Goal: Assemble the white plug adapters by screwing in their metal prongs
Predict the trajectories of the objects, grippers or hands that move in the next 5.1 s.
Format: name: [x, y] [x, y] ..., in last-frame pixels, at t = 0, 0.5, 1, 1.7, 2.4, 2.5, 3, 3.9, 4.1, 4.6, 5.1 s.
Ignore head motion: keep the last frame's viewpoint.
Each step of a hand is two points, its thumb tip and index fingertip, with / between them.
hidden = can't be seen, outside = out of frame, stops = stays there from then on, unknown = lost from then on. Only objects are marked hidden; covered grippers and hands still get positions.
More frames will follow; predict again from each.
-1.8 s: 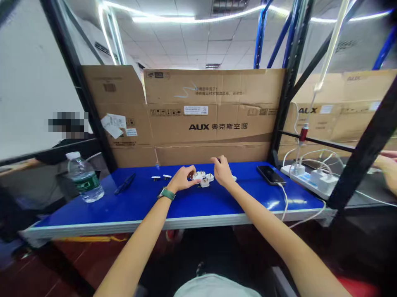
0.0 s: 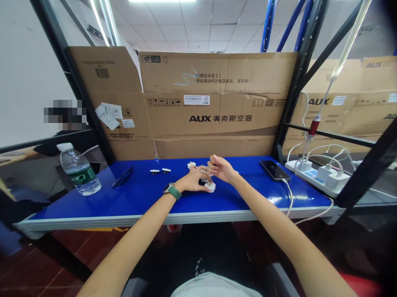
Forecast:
right hand: [214, 155]/[218, 165] [210, 162]/[204, 168] [212, 161]/[209, 167] [207, 164]/[204, 160] [209, 163]/[205, 159] [209, 162]/[205, 160] [210, 163]/[205, 159] [209, 163]/[205, 160] [208, 164]/[205, 158] [210, 163]/[206, 158] [210, 163]/[208, 158]

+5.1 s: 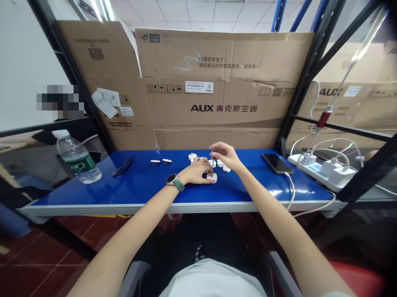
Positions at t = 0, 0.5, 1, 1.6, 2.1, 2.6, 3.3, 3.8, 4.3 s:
red-handled screwdriver: [213, 162] [216, 155] [226, 154] [219, 168] [218, 167] [218, 163] hidden hidden hidden
white three-pin plug base: [212, 176] [212, 176] [212, 176] [213, 176] [209, 169] [207, 166] [206, 164] [204, 161] [201, 159]
white plug cover: [212, 179] [212, 180] [212, 180] [213, 179] [210, 172] [210, 166] [208, 164] [210, 160] [213, 160]
left hand: [215, 183]/[211, 177] [213, 171]/[211, 168] [203, 171]/[199, 170] [203, 166]/[197, 170] [207, 171]/[206, 167] [208, 170]/[208, 162] [210, 169]/[207, 159] [207, 168]/[202, 160] [205, 163]/[202, 156]
right hand: [212, 154]/[210, 149] [218, 146]/[219, 142] [225, 141]/[223, 140] [216, 183]/[213, 173] [213, 175]/[209, 168] [211, 168]/[209, 163] [207, 166]/[208, 156] [209, 160]/[209, 156] [211, 159]/[210, 159]

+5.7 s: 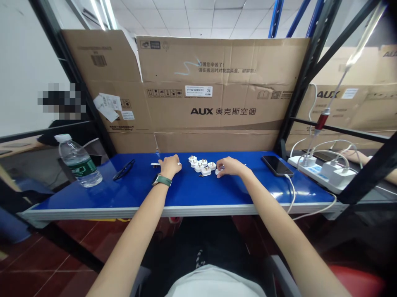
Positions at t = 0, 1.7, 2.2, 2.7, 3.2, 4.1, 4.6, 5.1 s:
red-handled screwdriver: [234, 167] [212, 235] [232, 239] [254, 244] [234, 199] [219, 164] [214, 168] [212, 167]
white three-pin plug: [198, 168] [198, 168] [198, 168] [198, 168] [198, 168] [211, 183] stops
left hand: [179, 165]/[178, 163] [183, 164]/[182, 163] [184, 164]/[182, 163] [184, 164]/[184, 162] [201, 171]/[203, 165] [211, 190]/[213, 181] stops
right hand: [219, 177]/[220, 171] [188, 287]/[176, 273] unknown

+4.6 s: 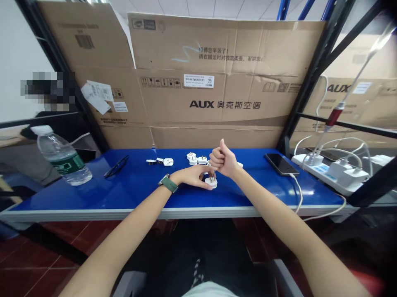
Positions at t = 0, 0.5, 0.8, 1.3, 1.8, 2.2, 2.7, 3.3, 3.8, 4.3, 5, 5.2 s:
right hand: [222, 137]/[225, 158] [213, 144]/[216, 159] [210, 149]/[209, 156] [213, 143]/[212, 154] [210, 147]/[206, 150] [212, 149]/[210, 149] [210, 152]/[207, 156] [213, 147]/[212, 151] [212, 149]/[211, 152] [212, 152]/[214, 156] [213, 149]/[212, 155] [215, 147]/[216, 154]

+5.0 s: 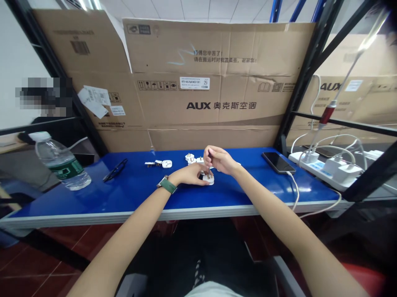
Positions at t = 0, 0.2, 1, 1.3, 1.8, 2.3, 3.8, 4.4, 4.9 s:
right hand: [209, 150]/[209, 156] [211, 147]/[213, 154] [210, 147]/[211, 157] [209, 150]/[204, 158] [209, 151]/[208, 156] [209, 151]/[209, 156] [204, 158]/[202, 152] [206, 156]/[203, 156] [207, 155]/[202, 153]

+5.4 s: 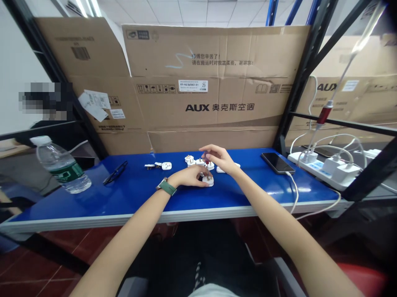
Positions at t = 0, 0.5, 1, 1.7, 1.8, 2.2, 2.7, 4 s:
red-handled screwdriver: [206, 162] [208, 162] [209, 163] [213, 156] [213, 155] [214, 153] [220, 154] hidden
left hand: [210, 186]/[212, 179] [210, 186]/[212, 179] [210, 186]/[212, 179] [211, 183]/[213, 175] [211, 178]/[212, 173] [207, 171]/[205, 172] [199, 175]/[197, 174] [205, 184]/[209, 178]
right hand: [206, 156]/[201, 152] [205, 158]/[202, 150] [205, 158]/[202, 150] [212, 146]/[214, 144] [213, 145]/[215, 143] [216, 142]/[218, 141] [217, 141]/[216, 139] [212, 147]/[213, 159]

